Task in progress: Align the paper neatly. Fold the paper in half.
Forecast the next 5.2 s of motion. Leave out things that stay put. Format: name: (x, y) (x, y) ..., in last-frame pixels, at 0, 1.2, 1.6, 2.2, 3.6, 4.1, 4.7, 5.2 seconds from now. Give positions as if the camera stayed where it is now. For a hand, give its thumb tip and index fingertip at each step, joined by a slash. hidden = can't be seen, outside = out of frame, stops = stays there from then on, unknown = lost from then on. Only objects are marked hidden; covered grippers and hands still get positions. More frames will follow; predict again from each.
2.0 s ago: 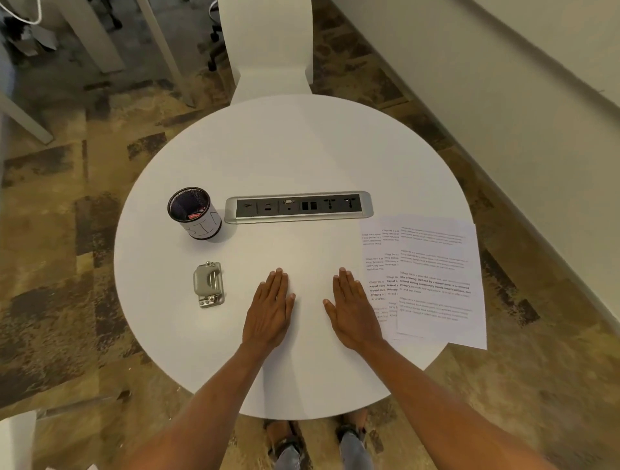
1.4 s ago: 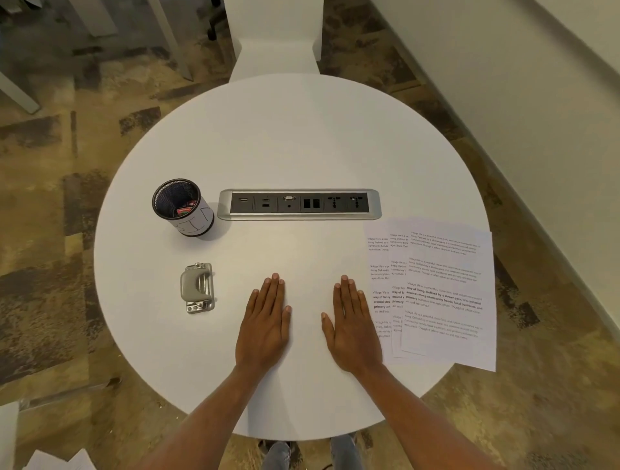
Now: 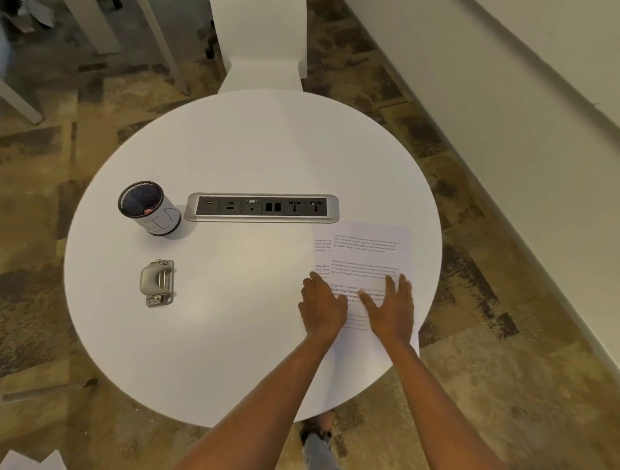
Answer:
stack of printed paper sheets: (363, 281) (355, 302) (335, 282) (265, 222) (261, 236) (274, 293) (286, 265) (275, 253)
left hand: (341, 294)/(312, 275) (326, 313)/(308, 288) (295, 278)/(293, 276) (222, 235)/(224, 222) (223, 255)/(232, 251) (236, 291)/(243, 284) (221, 238)/(205, 201) (205, 236)/(208, 224)
right hand: (370, 287)/(397, 277) (368, 300)/(368, 289) (346, 289)/(343, 274) (276, 238)/(280, 214) (275, 258)/(276, 249) (287, 300)/(289, 291) (307, 244)/(303, 250) (339, 243)/(335, 240)

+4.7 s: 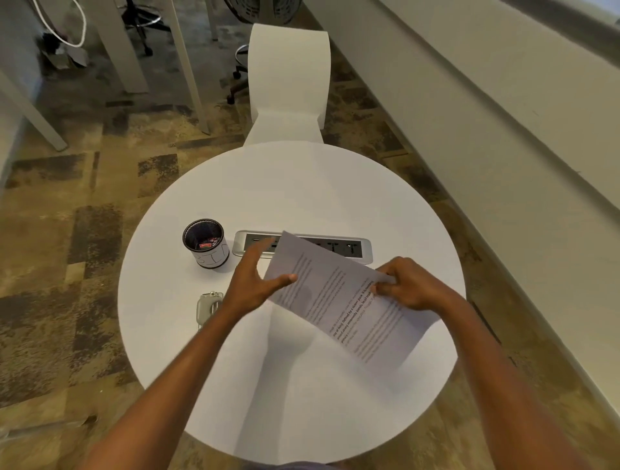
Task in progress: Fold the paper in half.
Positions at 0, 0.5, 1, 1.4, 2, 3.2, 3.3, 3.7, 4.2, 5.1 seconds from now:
stack of printed paper sheets: (344, 302) (335, 291) (325, 292) (319, 291) (318, 289) (326, 268) (327, 267) (331, 265) (330, 269) (322, 258)
left hand: (296, 276)/(277, 242) (280, 273)/(285, 263) (270, 290)/(274, 275) (264, 298)/(267, 282) (266, 296)/(264, 280) (294, 260)/(298, 254) (297, 262)/(300, 256) (292, 266)/(297, 254) (292, 272)/(295, 261) (277, 263)/(258, 235)
right hand: (371, 285)/(365, 290) (399, 285)/(394, 282) (370, 301)/(369, 283) (365, 313)/(365, 300) (375, 297)/(370, 286) (366, 297)/(358, 274) (350, 297)/(346, 274) (354, 281)/(354, 264) (352, 287)/(352, 269) (366, 274)/(358, 272)

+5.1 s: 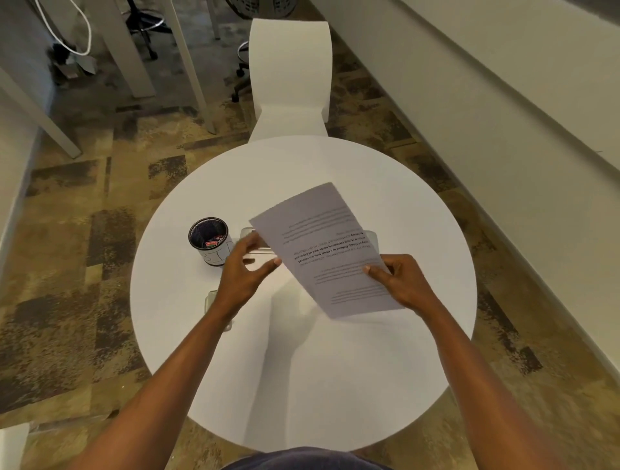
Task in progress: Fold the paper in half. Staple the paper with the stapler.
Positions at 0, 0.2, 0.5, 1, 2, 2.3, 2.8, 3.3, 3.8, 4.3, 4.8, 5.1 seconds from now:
stack of printed paper sheets: (325, 252) (335, 257) (338, 256) (327, 261) (330, 285) (331, 282) (343, 262) (336, 260) (334, 264) (331, 286) (346, 272) (357, 282)
left hand: (279, 258)/(260, 231) (285, 246)/(254, 206) (286, 247)/(287, 244) (274, 265)/(274, 255) (270, 283)/(270, 267) (267, 280)/(252, 252) (322, 261)/(326, 244) (305, 257)/(310, 251) (298, 265)/(302, 251) (287, 273)/(291, 264) (229, 277)/(227, 273) (202, 296)/(203, 309)
right hand: (368, 266)/(361, 265) (375, 252)/(366, 253) (374, 249)/(364, 250) (386, 278)/(382, 258) (383, 294)/(379, 280) (386, 285)/(381, 282) (374, 231)/(364, 229) (354, 287)/(351, 261) (358, 272)/(356, 262) (361, 286)/(357, 281) (375, 275)/(376, 282) (383, 290)/(381, 286)

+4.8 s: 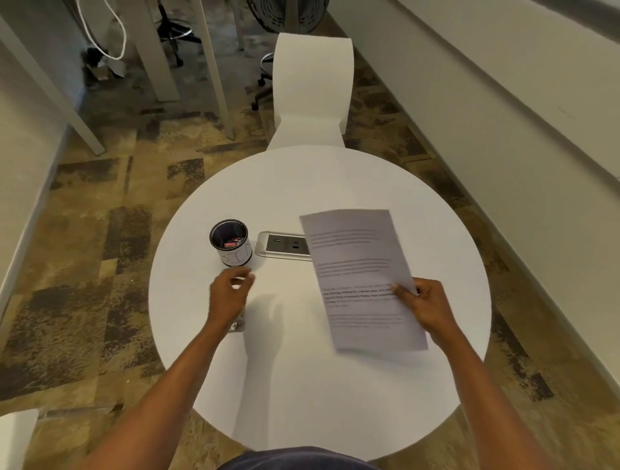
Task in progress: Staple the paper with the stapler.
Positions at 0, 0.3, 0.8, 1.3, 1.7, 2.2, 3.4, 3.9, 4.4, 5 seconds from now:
stack of printed paper sheets: (363, 281) (374, 291) (374, 312) (378, 334) (370, 333) (365, 327) (356, 324) (355, 325) (356, 326) (363, 323)
metal hole punch: (236, 321) (236, 321) (221, 310) (289, 305) (316, 311) (318, 311) (316, 309) (314, 311) (313, 315) (269, 308)
left hand: (247, 278)/(246, 274) (219, 295)/(220, 307) (233, 304)/(236, 307) (290, 300)/(292, 303) (310, 309)/(311, 310) (312, 309)/(309, 308) (319, 303)/(295, 314) (314, 310)/(285, 311) (315, 309)/(300, 314) (263, 298)/(260, 310)
right hand: (392, 285)/(392, 293) (400, 301)/(397, 297) (398, 324)/(396, 320) (400, 344)/(400, 341) (391, 341)/(391, 340) (384, 335)/(385, 333) (375, 330)/(375, 328) (374, 331)/(374, 328) (374, 332)/(374, 330) (383, 331)/(382, 327)

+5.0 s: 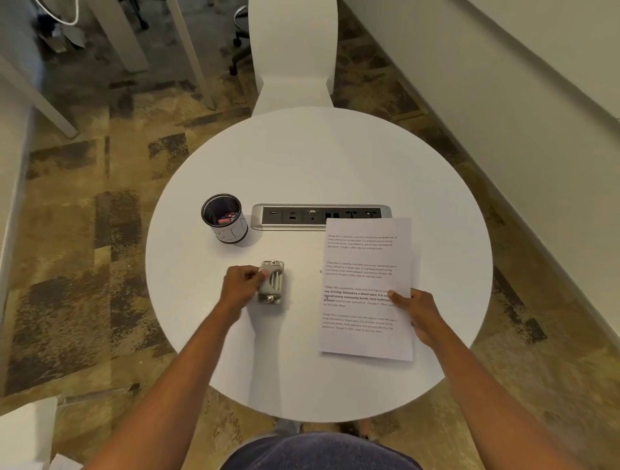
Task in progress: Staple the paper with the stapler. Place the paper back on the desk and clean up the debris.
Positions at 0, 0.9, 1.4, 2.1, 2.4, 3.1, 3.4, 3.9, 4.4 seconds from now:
stack of printed paper sheets: (367, 288) (371, 279) (392, 232) (397, 225) (394, 253) (401, 237) (402, 232) (408, 293) (408, 296)
metal hole punch: (271, 282) (224, 288) stops
left hand: (264, 273)/(262, 284) (222, 279)/(221, 285) (271, 251)/(268, 247) (351, 236)/(351, 227) (350, 241)/(350, 235) (356, 231)/(354, 223) (355, 233)/(355, 231) (361, 283)/(365, 286) (365, 287)/(369, 286)
right hand: (388, 294)/(386, 290) (390, 287)/(390, 283) (415, 250)/(410, 244) (426, 245)/(425, 237) (425, 258)/(421, 247) (431, 252)/(426, 238) (432, 256)/(427, 245) (438, 292)/(437, 295) (436, 299)/(440, 307)

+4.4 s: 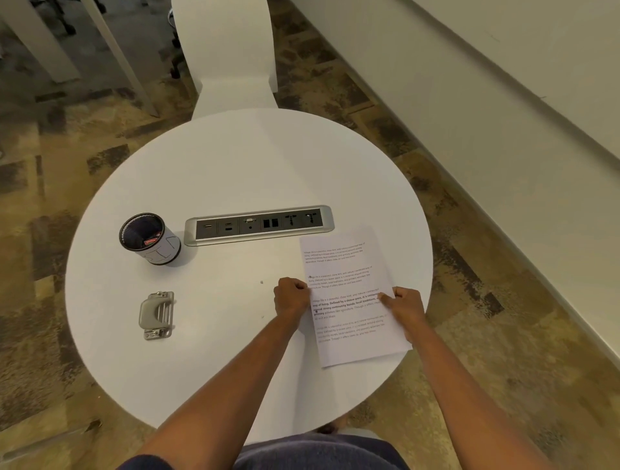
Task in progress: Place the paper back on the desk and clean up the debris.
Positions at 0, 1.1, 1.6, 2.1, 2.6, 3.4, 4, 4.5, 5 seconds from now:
stack of printed paper sheets: (352, 296) (348, 277) stops
left hand: (306, 293)/(310, 291) (256, 313)/(252, 311) (253, 318)/(255, 319) (245, 321)/(250, 328) (243, 316)/(250, 317) (239, 334)/(252, 328) (165, 281)/(174, 280) (114, 230)/(117, 222) (115, 224)/(124, 220)
right hand: (378, 295)/(383, 303) (303, 277)/(303, 272) (263, 282)/(267, 287) (264, 279)/(266, 285) (274, 273)/(270, 278) (302, 278)/(295, 280) (245, 257)/(240, 260) (152, 221)/(142, 224) (141, 220)/(142, 221)

